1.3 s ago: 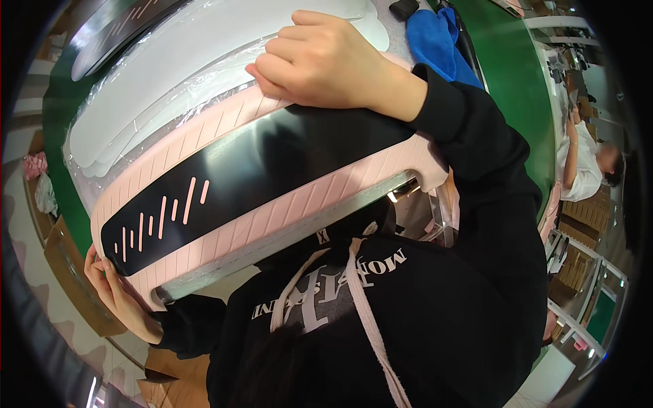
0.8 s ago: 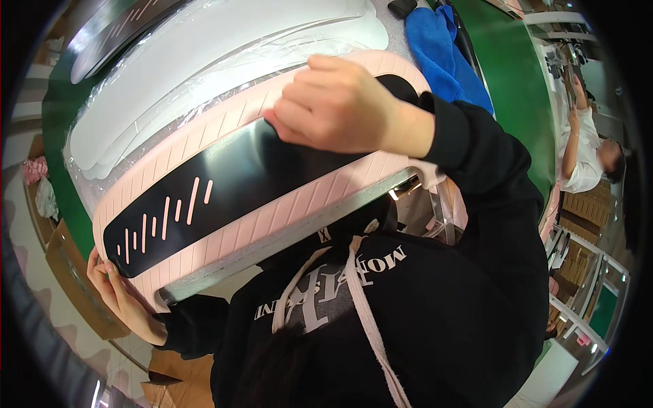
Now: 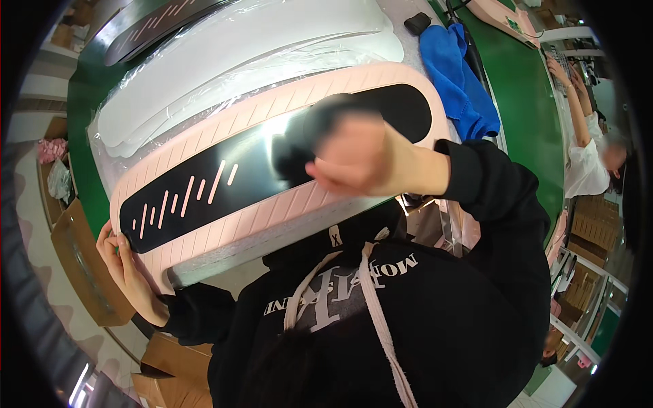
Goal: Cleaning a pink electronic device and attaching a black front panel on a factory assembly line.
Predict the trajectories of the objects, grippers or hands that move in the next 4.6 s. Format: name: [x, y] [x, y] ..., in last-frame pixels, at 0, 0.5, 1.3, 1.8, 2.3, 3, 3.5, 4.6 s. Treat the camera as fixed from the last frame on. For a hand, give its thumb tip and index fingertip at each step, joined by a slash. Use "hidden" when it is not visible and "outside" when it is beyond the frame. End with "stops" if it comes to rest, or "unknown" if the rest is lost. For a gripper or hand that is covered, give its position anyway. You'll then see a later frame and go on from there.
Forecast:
black slotted front panel: [273, 156] [270, 163] [257, 166] [255, 164] [249, 170] [186, 200] [177, 205] [197, 200]
left hand: [115, 236]/[125, 240] [117, 233]/[126, 234] [121, 234]/[128, 235] [122, 232]/[132, 241] [125, 231]/[134, 240] [129, 237]/[132, 243] [127, 241]/[128, 245] [108, 293]/[111, 282]
right hand: [314, 159]/[343, 156] [233, 109]/[253, 108] [194, 121]/[204, 118] [201, 193]/[216, 187] [179, 236]/[192, 235] [153, 134]/[168, 139] [118, 188]/[122, 185] [135, 249]/[136, 247]

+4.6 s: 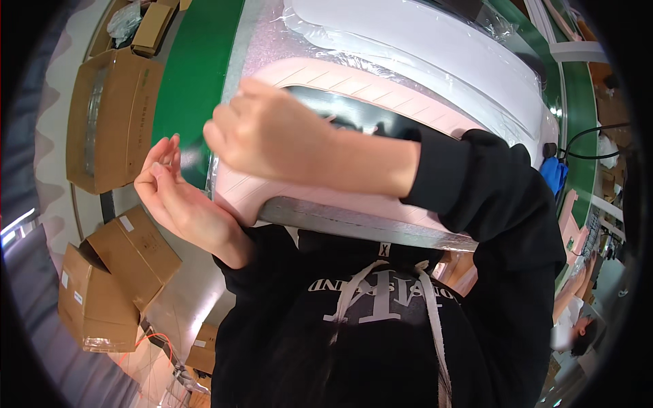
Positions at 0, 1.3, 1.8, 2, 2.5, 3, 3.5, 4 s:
pink plastic device body: [361, 155] [361, 155] [361, 155] [361, 155] [361, 155] [361, 155] [361, 155] [430, 165]
black slotted front panel: [393, 153] [428, 159] [435, 159] [432, 159] [432, 165] [447, 167] [429, 165] [442, 165]
left hand: [153, 165]/[166, 154] [227, 124]/[232, 120] [232, 127]/[235, 125] [245, 125]/[243, 114] [248, 130]/[247, 111] [248, 123]/[245, 98] [479, 219]/[502, 176] [299, 144]/[269, 94]
right hand: [240, 137]/[247, 137] [350, 82]/[369, 92] [398, 92]/[422, 110] [398, 108]/[420, 130] [449, 117]/[459, 134] [352, 233]/[379, 242] [508, 192]/[511, 219] [523, 199]/[519, 219]

